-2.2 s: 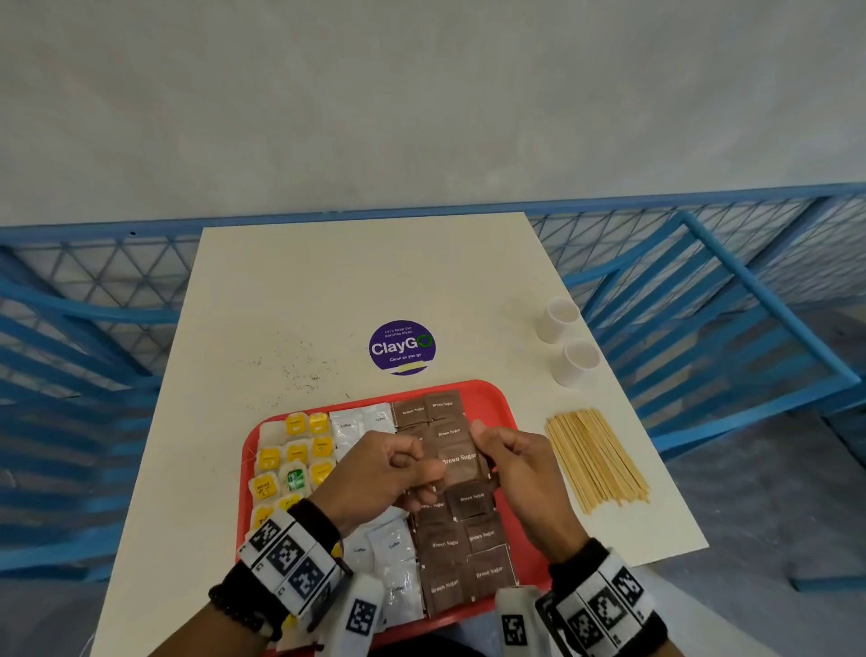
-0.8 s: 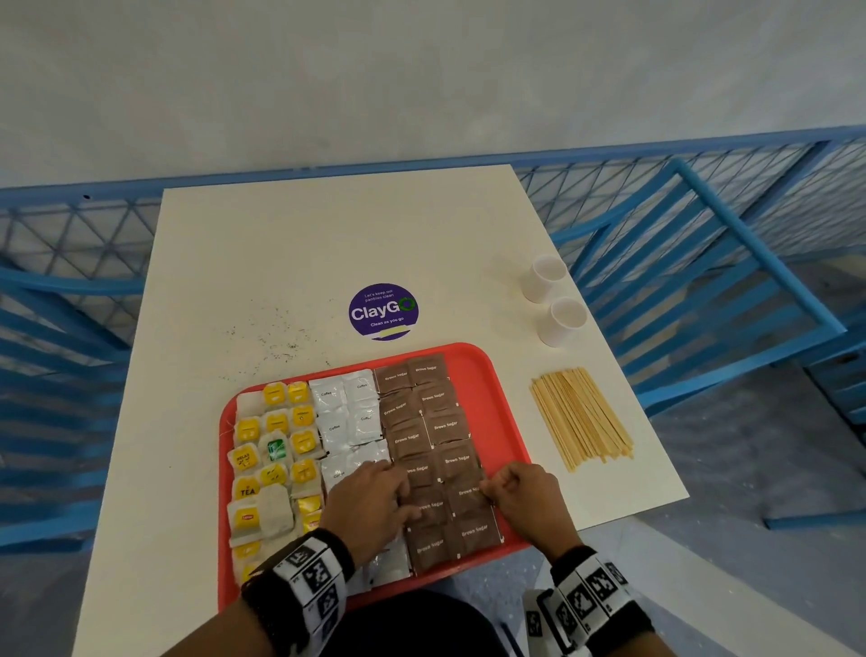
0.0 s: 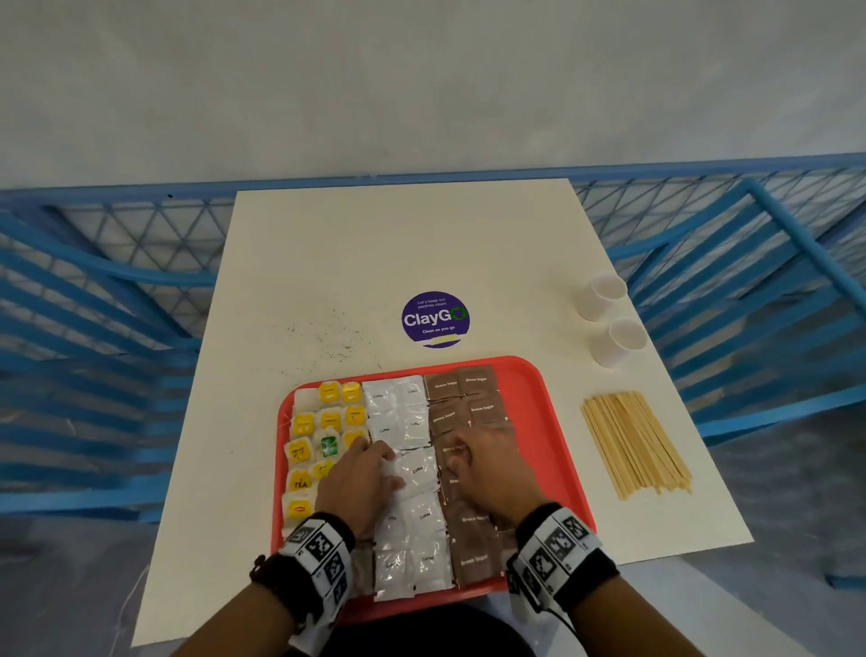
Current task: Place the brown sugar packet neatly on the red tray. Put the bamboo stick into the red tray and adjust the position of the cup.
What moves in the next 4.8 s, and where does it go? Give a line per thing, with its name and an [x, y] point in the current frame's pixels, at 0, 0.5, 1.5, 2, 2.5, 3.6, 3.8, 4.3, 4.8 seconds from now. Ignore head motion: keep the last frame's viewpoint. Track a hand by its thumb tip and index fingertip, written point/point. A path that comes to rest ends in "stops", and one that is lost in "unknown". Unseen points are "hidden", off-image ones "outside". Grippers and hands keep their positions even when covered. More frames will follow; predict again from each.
bundle of bamboo sticks: [636, 442] [636, 442] [636, 442] [636, 442] [636, 442] [636, 442] [636, 442] [615, 430] [587, 426]
left hand: [404, 474]/[395, 452] [386, 461]/[395, 454] [393, 502]/[396, 487] [391, 495]/[395, 482] [390, 479]/[398, 463] [402, 465]/[407, 463] [477, 462]/[458, 474] [606, 407]/[588, 430] [590, 422]/[585, 431]
right hand: [453, 458]/[445, 451] [463, 467]/[449, 472] [452, 499]/[438, 512] [447, 506]/[434, 509] [433, 491]/[424, 477] [469, 473]/[468, 485] [583, 442]/[596, 463] [588, 434]/[641, 423] [586, 435]/[597, 432]

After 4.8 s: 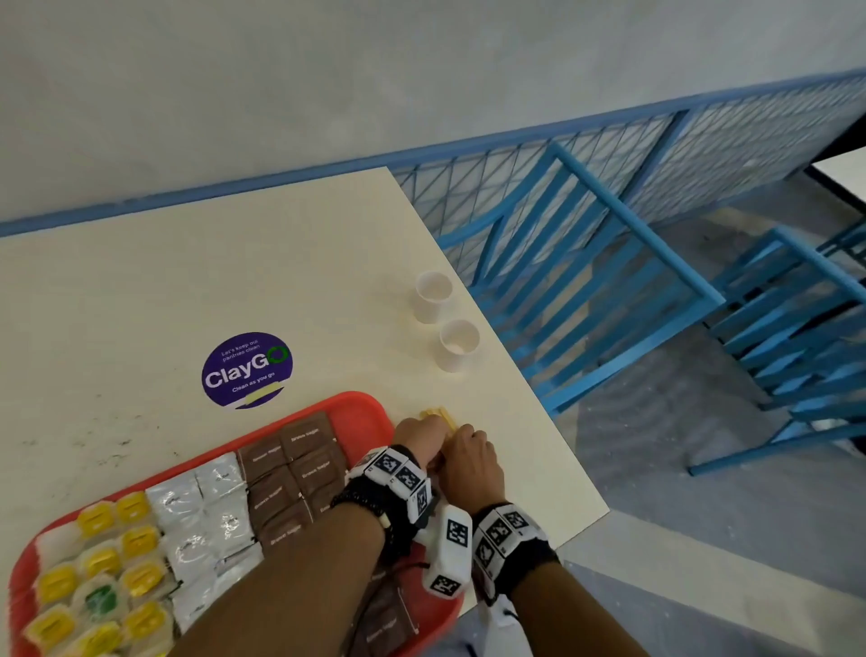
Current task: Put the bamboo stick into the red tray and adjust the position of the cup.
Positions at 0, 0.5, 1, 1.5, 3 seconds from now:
bundle of bamboo sticks: [447, 440] [467, 430] [454, 432] [402, 443] [395, 560]
left hand: [443, 442]/[444, 448] [429, 416]/[426, 427] [406, 361]/[401, 383] [285, 403]/[368, 437] [329, 565]/[325, 493]
right hand: [445, 454]/[456, 446] [454, 444]/[471, 437] [452, 450]/[448, 432] [313, 441]/[333, 455] [376, 603]/[368, 590]

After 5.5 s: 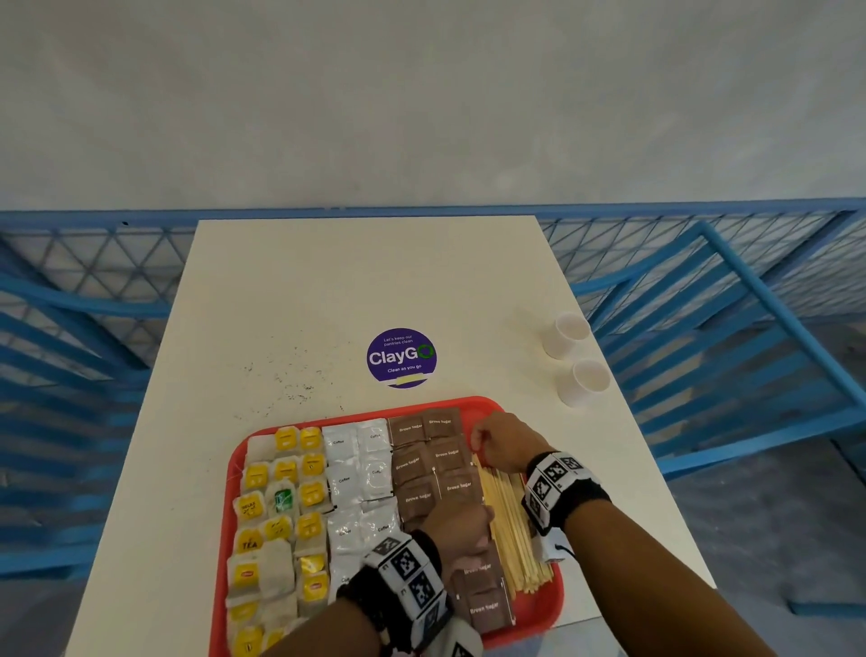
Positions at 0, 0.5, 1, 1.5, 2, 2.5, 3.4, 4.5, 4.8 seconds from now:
bundle of bamboo sticks: [513, 530] [512, 529] [514, 528] [515, 530] [427, 402] stops
red plastic tray: [382, 531] [382, 531] [382, 531] [382, 531] [382, 531] [392, 536] [318, 412] stops
right hand: [493, 451]/[477, 458] [496, 455]/[482, 465] [515, 459]/[497, 460] [507, 464]/[499, 470] [560, 530]/[560, 539] [565, 563]/[543, 563] [460, 430]/[453, 433] [457, 428]/[450, 430] [462, 436]/[448, 435]

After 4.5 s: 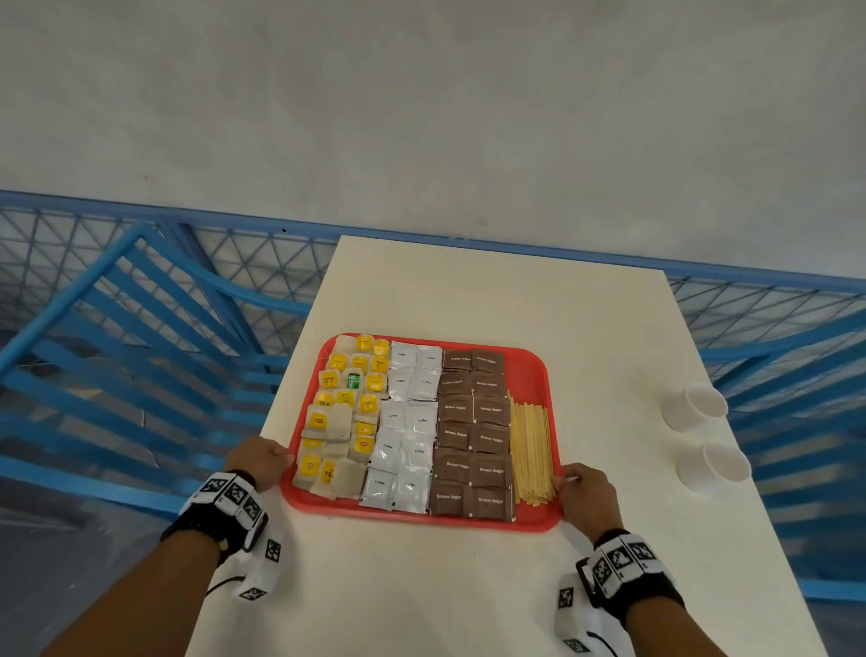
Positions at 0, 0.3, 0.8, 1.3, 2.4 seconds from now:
small white cup: [694, 408] [694, 408] [694, 408] [694, 408] [593, 390]
small white cup: [713, 467] [713, 467] [713, 467] [713, 467] [722, 561]
left hand: [290, 455]/[285, 467] [291, 455]/[287, 465] [408, 424]/[377, 449] [630, 430]/[608, 437] [612, 411]/[588, 376]
right hand: [559, 481]/[552, 482] [566, 492]/[551, 487] [626, 514]/[627, 541] [709, 503]/[735, 496] [677, 586]/[710, 541]

